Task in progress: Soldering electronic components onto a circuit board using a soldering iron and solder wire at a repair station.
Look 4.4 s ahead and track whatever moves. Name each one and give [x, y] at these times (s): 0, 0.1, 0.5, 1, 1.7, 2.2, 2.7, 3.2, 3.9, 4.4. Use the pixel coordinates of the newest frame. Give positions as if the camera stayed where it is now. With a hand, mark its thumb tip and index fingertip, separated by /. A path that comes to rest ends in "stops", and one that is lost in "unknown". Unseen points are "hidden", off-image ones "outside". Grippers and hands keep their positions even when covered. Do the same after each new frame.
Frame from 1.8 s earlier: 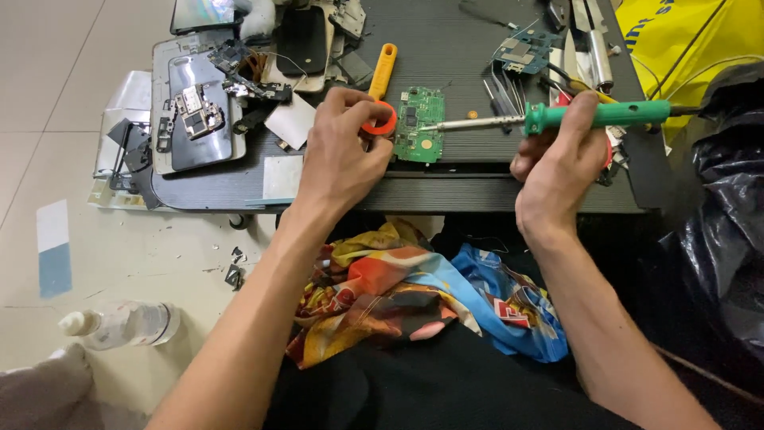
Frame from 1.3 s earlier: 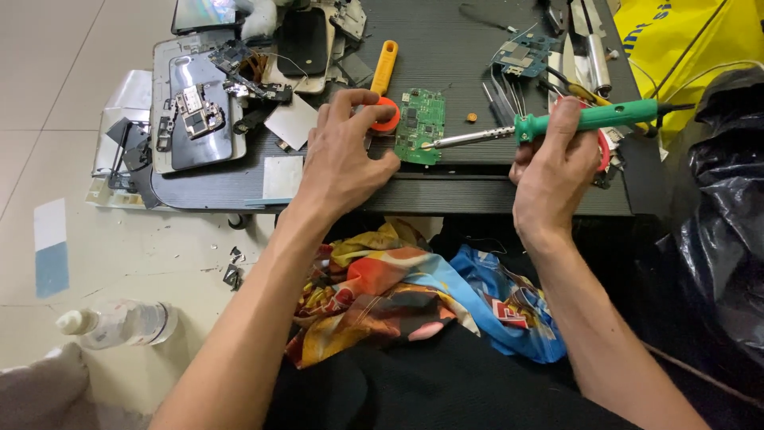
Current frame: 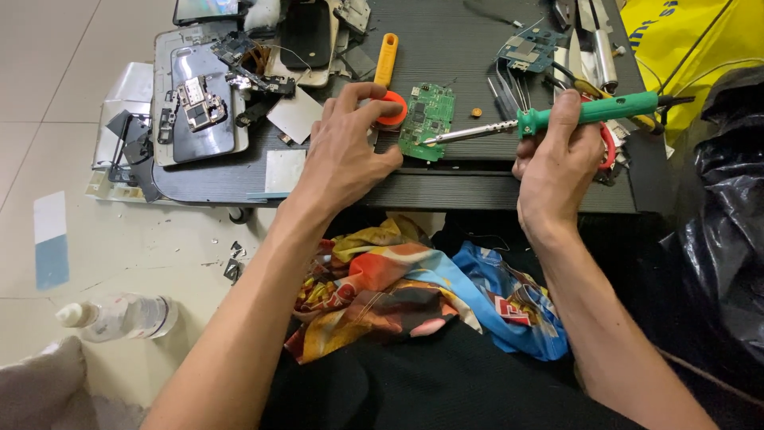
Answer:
green soldering iron: [541, 119] [540, 120] [540, 119] [541, 118] [539, 119] [539, 119] [541, 119] [541, 118] [545, 105] [497, 107]
left hand: [390, 151]/[397, 112] [390, 150]/[397, 113] [391, 151]/[398, 113] [390, 150]/[399, 113] [390, 150]/[400, 112] [391, 150]/[399, 111] [389, 150]/[399, 112] [391, 151]/[399, 113] [388, 140]/[397, 107] [485, 126]/[527, 87]
right hand: [574, 93]/[541, 125] [573, 92]/[542, 125] [571, 93]/[540, 125] [577, 92]/[543, 123] [575, 92]/[540, 125] [573, 92]/[537, 127] [574, 94]/[538, 127] [573, 93]/[539, 125] [580, 86]/[541, 104] [483, 126]/[498, 89]

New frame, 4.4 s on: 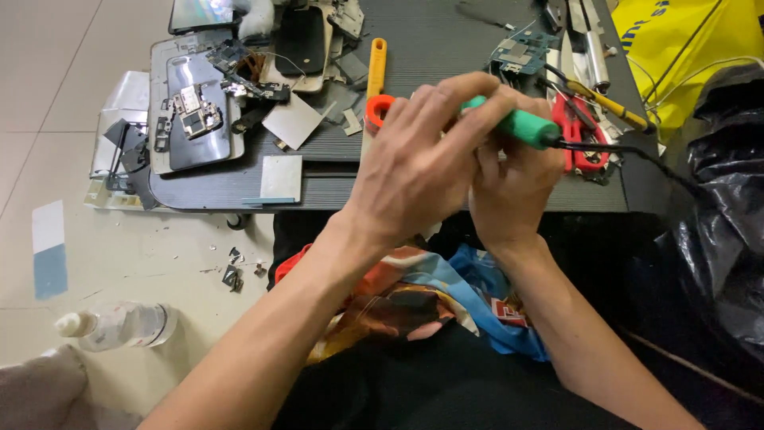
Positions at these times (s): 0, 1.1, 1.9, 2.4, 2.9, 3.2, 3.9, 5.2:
green soldering iron: [487, 111] [256, 12] [331, 89] [335, 86] [331, 84] [323, 83] stops
green circuit board: hidden [424, 126] [437, 130] [441, 125] [445, 115] [444, 110] [441, 119] [438, 116]
left hand: [476, 130]/[515, 91] outside [286, 63]/[321, 80] [332, 58]/[335, 72] [312, 49]/[327, 76] [292, 47]/[307, 74] [307, 61]/[318, 78] [338, 60]/[328, 86]
right hand: [475, 130]/[488, 93] [393, 151]/[463, 126] [431, 154]/[464, 110] [430, 146]/[467, 106] [447, 138]/[473, 96] [448, 140]/[472, 92] [446, 141]/[462, 95] [443, 137]/[456, 91]

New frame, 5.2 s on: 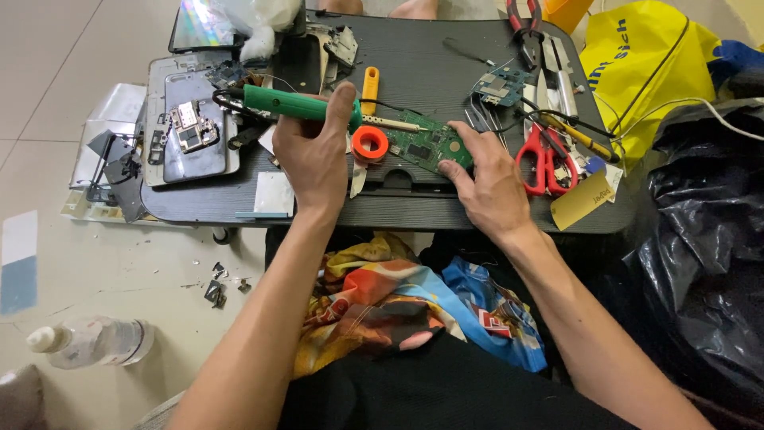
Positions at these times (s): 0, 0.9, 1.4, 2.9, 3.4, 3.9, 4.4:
left hand: [352, 88]/[338, 110] [343, 86]/[333, 115] [342, 96]/[327, 130] [339, 90]/[319, 129] stops

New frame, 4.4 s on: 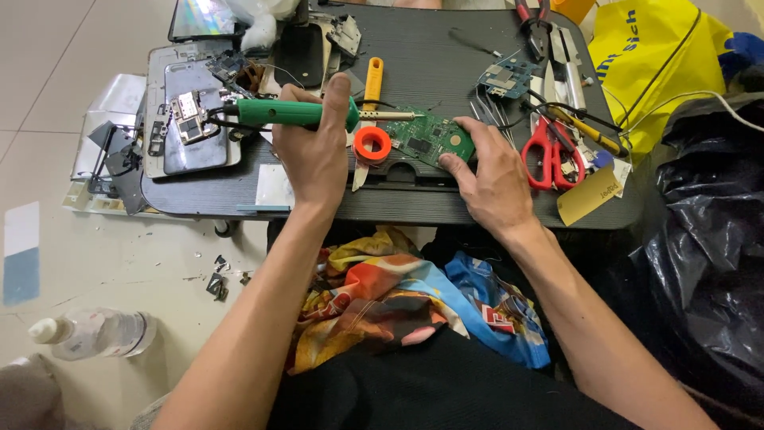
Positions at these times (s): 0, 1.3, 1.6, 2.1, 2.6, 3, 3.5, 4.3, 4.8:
green soldering iron: [332, 115] [342, 115] [347, 114] [351, 116] [346, 116] [349, 116] [346, 114] stops
left hand: [344, 81]/[323, 120] [358, 88]/[336, 120] [366, 88]/[341, 118] [372, 91]/[342, 120] [363, 88]/[340, 120] [367, 90]/[342, 120] [364, 88]/[339, 121] stops

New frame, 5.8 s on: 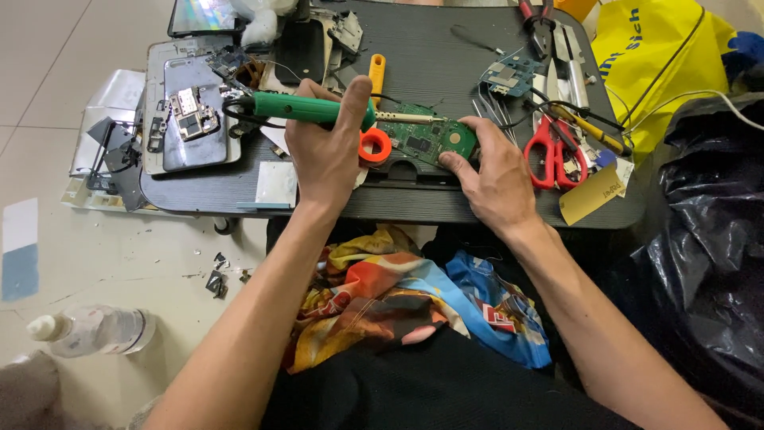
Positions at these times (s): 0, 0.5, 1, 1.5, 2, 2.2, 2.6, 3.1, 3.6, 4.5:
green soldering iron: [349, 113] [347, 113] [350, 112] [351, 112] [348, 113] [348, 113] [349, 114] [350, 112] [344, 112] [323, 88]
left hand: [366, 86]/[341, 120] [365, 83]/[338, 119] [367, 84]/[340, 118] [371, 85]/[343, 116] [365, 85]/[340, 119] [365, 84]/[340, 120] [366, 86]/[341, 118] [367, 86]/[342, 118] [361, 82]/[339, 116] [314, 78]/[325, 96]
right hand: [445, 153]/[458, 126] [445, 152]/[462, 125] [445, 152]/[461, 124] [445, 152]/[461, 125] [445, 153]/[462, 126] [446, 153]/[462, 126] [444, 153]/[461, 127] [445, 152]/[461, 126] [445, 154]/[461, 126] [439, 168]/[464, 124]

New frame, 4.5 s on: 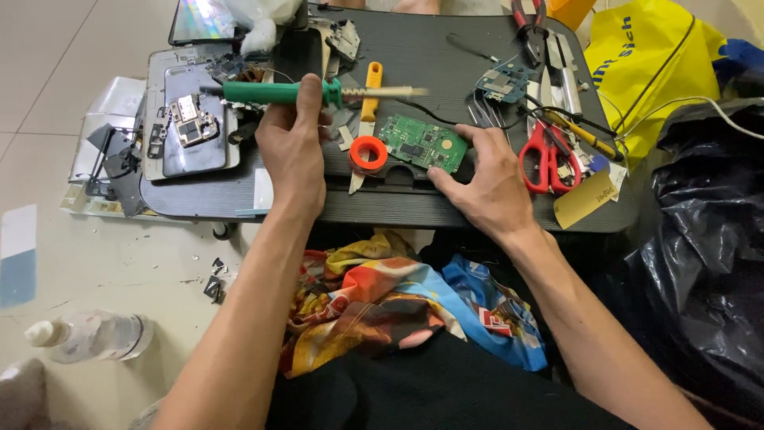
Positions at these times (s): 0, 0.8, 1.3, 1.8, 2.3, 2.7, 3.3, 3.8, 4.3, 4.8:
green soldering iron: [320, 93] [345, 117] [348, 116] [348, 117] [352, 116] [352, 134] [361, 119] [348, 105] [343, 101] [344, 101]
left hand: [312, 84]/[322, 100] [344, 98]/[344, 113] [347, 98]/[346, 116] [347, 99]/[347, 114] [352, 102]/[349, 112] [367, 113]/[354, 123] [381, 93]/[360, 117] [354, 72]/[346, 103] [358, 64]/[341, 105] [361, 65]/[340, 114]

